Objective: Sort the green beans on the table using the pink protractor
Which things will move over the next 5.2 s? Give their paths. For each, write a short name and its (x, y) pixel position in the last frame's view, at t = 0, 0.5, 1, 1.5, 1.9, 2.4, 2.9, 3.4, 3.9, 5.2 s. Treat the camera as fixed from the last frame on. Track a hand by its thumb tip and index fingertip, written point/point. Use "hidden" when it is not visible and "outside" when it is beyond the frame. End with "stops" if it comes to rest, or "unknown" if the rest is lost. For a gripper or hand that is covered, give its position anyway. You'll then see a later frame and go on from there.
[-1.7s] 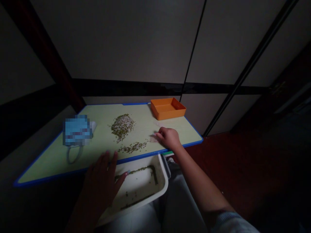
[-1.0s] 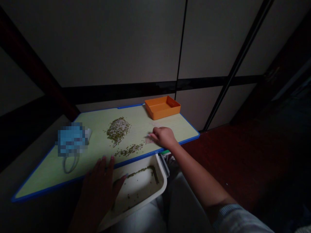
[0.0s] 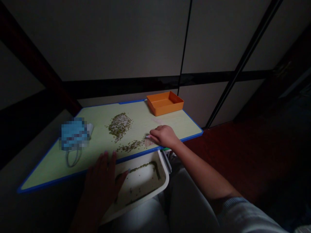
translucent pink protractor: (149, 140) (147, 144) (148, 143) (154, 131) (151, 135) (152, 132) (154, 122) (144, 131) (143, 131) (155, 138)
right hand: (147, 137)/(153, 137) (145, 138)/(150, 139) (146, 138)/(150, 139) (156, 123)/(158, 130) (151, 130)/(156, 134) (153, 127)/(159, 129) (155, 118)/(160, 119) (143, 126)/(150, 130) (141, 127)/(146, 129) (151, 133)/(159, 135)

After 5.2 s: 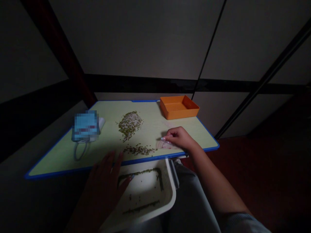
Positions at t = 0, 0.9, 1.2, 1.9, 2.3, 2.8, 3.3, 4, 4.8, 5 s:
translucent pink protractor: (165, 144) (165, 145) (164, 144) (161, 138) (162, 131) (162, 144) (165, 146) stops
right hand: (161, 138)/(169, 141) (161, 140)/(167, 142) (161, 139)/(167, 141) (162, 131)/(166, 133) (165, 126)/(168, 130) (160, 138)/(166, 140) (160, 142)/(167, 143) stops

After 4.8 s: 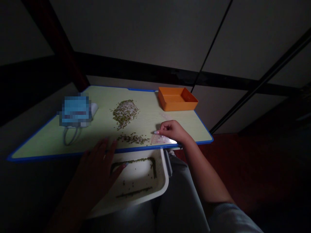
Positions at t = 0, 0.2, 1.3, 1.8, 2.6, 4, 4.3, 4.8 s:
translucent pink protractor: (160, 138) (160, 138) (158, 139) (156, 139) (157, 134) (162, 127) stops
right hand: (155, 133)/(162, 135) (156, 132)/(162, 135) (154, 134)/(161, 136) (152, 134)/(160, 136) (156, 129)/(163, 132) (165, 121)/(170, 127) (164, 121)/(169, 126) (167, 120)/(170, 126)

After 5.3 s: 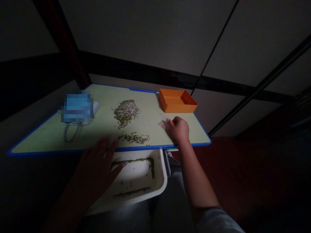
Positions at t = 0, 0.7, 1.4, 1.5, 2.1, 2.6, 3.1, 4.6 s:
translucent pink protractor: (163, 125) (162, 126) (163, 115) (163, 115) (154, 128) (157, 135) (161, 136) (159, 135)
right hand: (169, 119)/(171, 125) (165, 121)/(169, 126) (162, 111)/(168, 113) (164, 111)/(170, 114) (152, 124)/(157, 126) (152, 130)/(159, 132) (154, 132)/(163, 132) (152, 131)/(162, 131)

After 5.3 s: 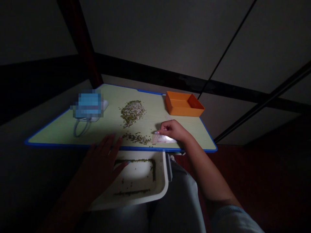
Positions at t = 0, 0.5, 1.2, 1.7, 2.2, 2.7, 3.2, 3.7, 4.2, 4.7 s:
translucent pink protractor: (161, 138) (164, 140) (160, 140) (159, 137) (161, 141) (158, 141) (154, 141) (153, 141) (151, 141) (149, 140)
right hand: (154, 133)/(164, 134) (155, 136)/(165, 136) (153, 135)/(164, 135) (155, 133)/(165, 134) (155, 136)/(166, 136) (153, 136)/(163, 137) (152, 134)/(159, 137) (150, 135)/(159, 137) (149, 134)/(157, 136) (148, 135)/(156, 136)

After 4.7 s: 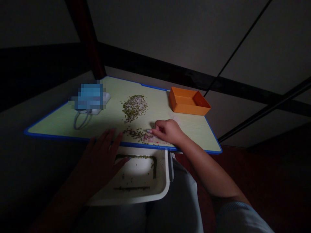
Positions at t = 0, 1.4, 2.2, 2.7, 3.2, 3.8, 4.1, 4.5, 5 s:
translucent pink protractor: (151, 137) (148, 138) (147, 136) (142, 137) (157, 128) (164, 136) (157, 137) (163, 131) (169, 130)
right hand: (150, 131)/(158, 133) (147, 132)/(155, 136) (145, 131)/(153, 133) (141, 131)/(149, 134) (156, 121)/(164, 127) (159, 130)/(168, 133) (154, 131)/(163, 134) (164, 126)/(170, 130) (171, 124)/(176, 129)

